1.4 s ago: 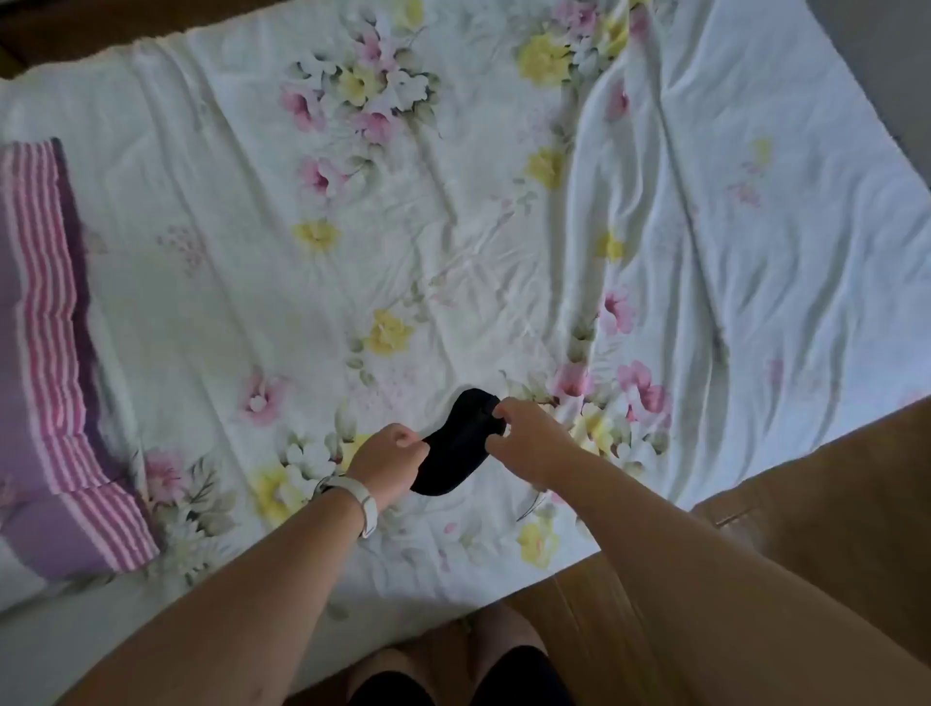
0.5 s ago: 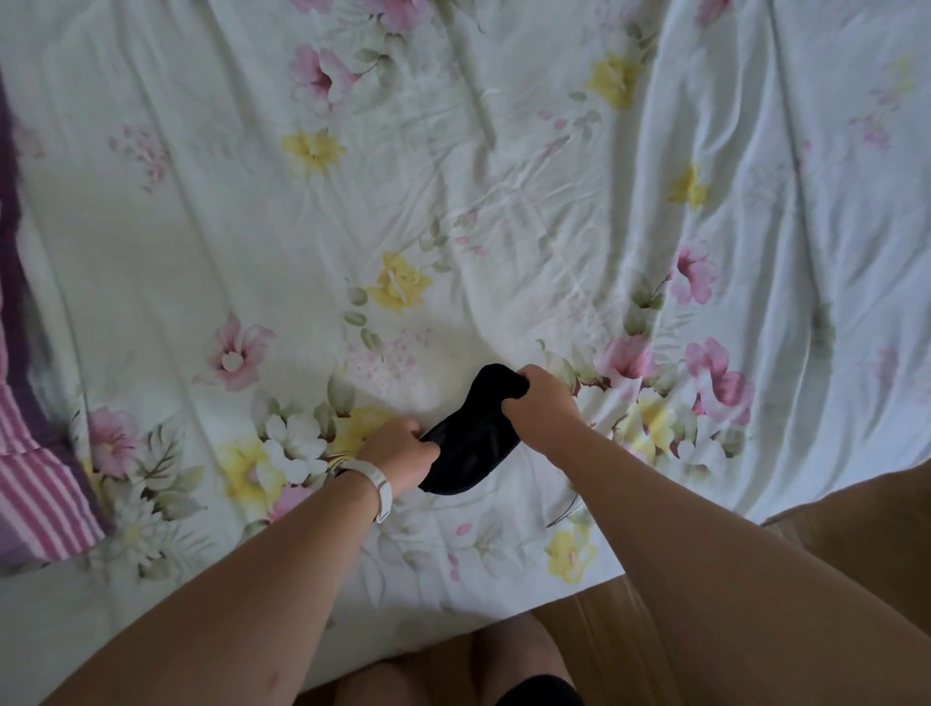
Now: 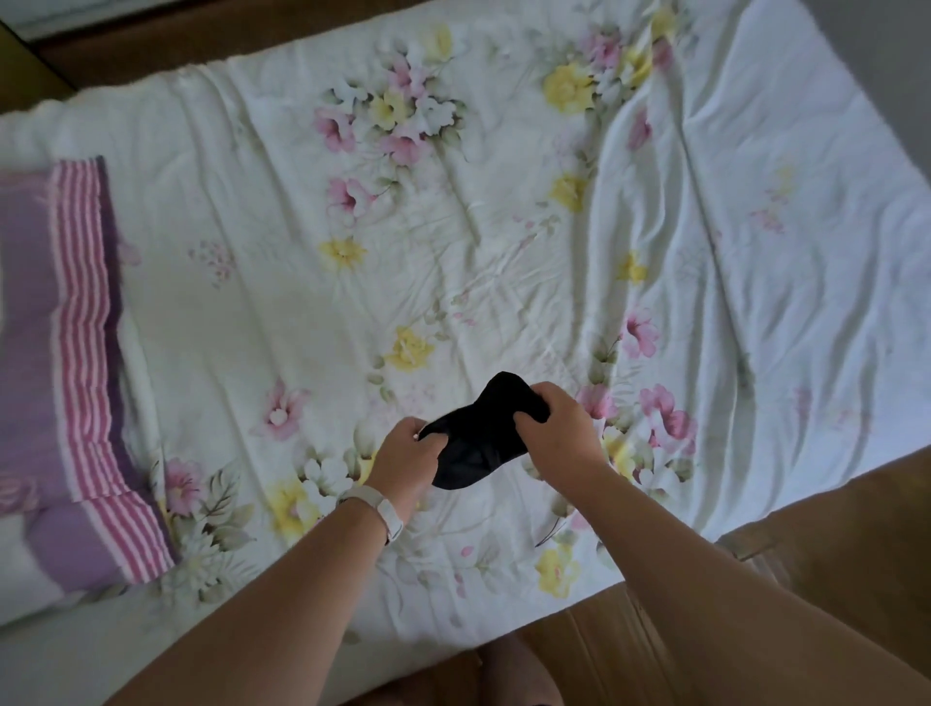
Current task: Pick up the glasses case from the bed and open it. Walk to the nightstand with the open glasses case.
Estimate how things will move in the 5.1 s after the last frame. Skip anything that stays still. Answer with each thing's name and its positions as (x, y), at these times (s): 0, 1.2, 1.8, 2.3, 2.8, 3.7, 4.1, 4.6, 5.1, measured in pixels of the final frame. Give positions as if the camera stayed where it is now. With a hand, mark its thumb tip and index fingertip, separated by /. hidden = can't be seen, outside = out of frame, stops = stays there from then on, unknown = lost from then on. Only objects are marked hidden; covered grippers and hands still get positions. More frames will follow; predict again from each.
blue and black fabric eye mask (glasses case): (482, 431) (523, 339) hidden hidden hidden hidden hidden hidden hidden
left hand: (438, 437)/(438, 440) (455, 288)/(492, 263) unknown
right hand: (524, 416)/(521, 413) (695, 256)/(728, 166) unknown

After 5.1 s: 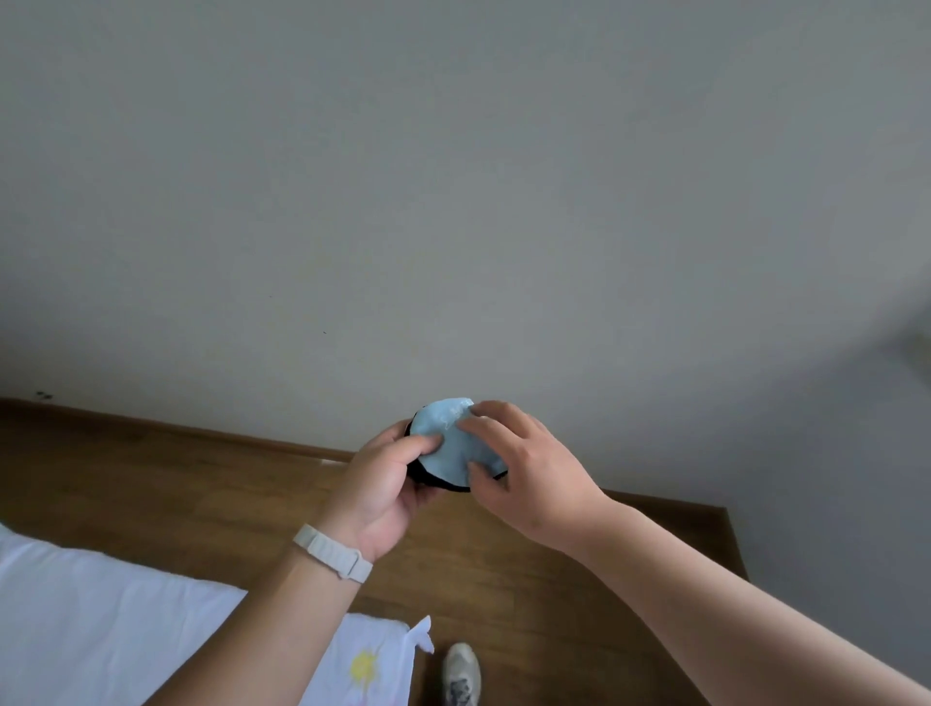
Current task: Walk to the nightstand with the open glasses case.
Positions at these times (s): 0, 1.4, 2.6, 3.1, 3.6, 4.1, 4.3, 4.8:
blue and black fabric eye mask (glasses case): (452, 444) (279, 237) outside outside outside outside outside outside
left hand: (437, 437)/(453, 422) (279, 233)/(270, 232) outside outside outside outside outside outside
right hand: (476, 461)/(462, 420) (295, 238)/(273, 225) outside outside outside outside outside outside

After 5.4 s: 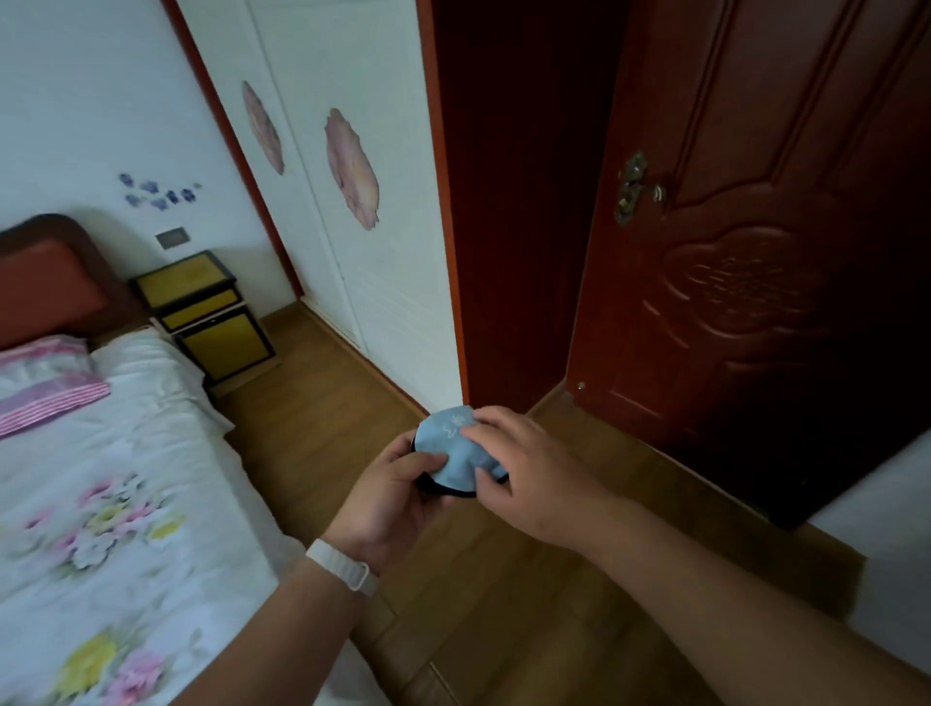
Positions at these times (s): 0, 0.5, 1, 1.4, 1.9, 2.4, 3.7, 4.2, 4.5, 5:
blue and black fabric eye mask (glasses case): (457, 450) (377, 406) (269, 327) (222, 305) (211, 255) (187, 233) (116, 199) (121, 176) (112, 185) (88, 191)
left hand: (450, 458)/(454, 435) (372, 412)/(374, 396) (263, 330)/(268, 320) (216, 305)/(221, 300) (207, 258)/(210, 254) (183, 237)/(183, 232) (112, 201)/(115, 199) (116, 177)/(117, 177) (108, 187)/(110, 187) (84, 192)/(86, 190)
right hand: (474, 466)/(463, 422) (397, 416)/(378, 385) (288, 335)/(274, 313) (238, 311)/(222, 290) (225, 260)/(210, 244) (201, 236)/(186, 223) (125, 200)/(116, 193) (130, 177)/(120, 170) (118, 182)/(111, 178) (95, 190)/(90, 187)

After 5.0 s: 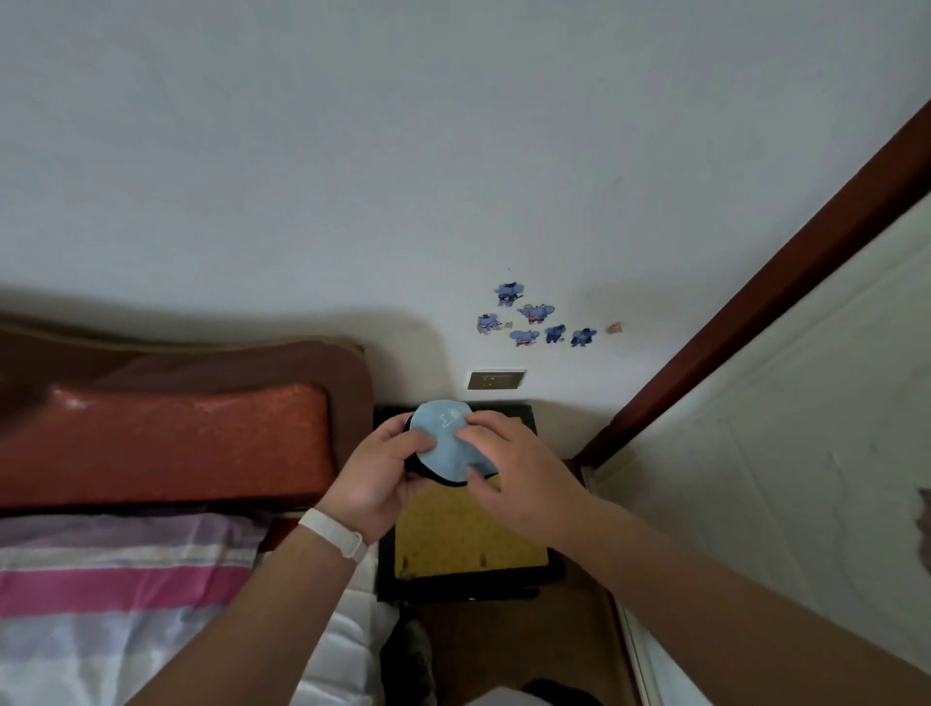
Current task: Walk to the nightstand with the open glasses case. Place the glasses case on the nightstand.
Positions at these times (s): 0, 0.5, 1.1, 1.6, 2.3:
blue and black fabric eye mask (glasses case): (449, 441) (443, 408) (455, 411) (447, 427) (442, 434)
left hand: (435, 441)/(443, 421) (431, 405)/(438, 389) (447, 406)/(449, 399) (440, 427)/(429, 412) (440, 442)/(432, 419)
right hand: (468, 465)/(458, 426) (460, 416)/(453, 393) (464, 410)/(465, 390) (455, 428)/(457, 410) (449, 435)/(449, 419)

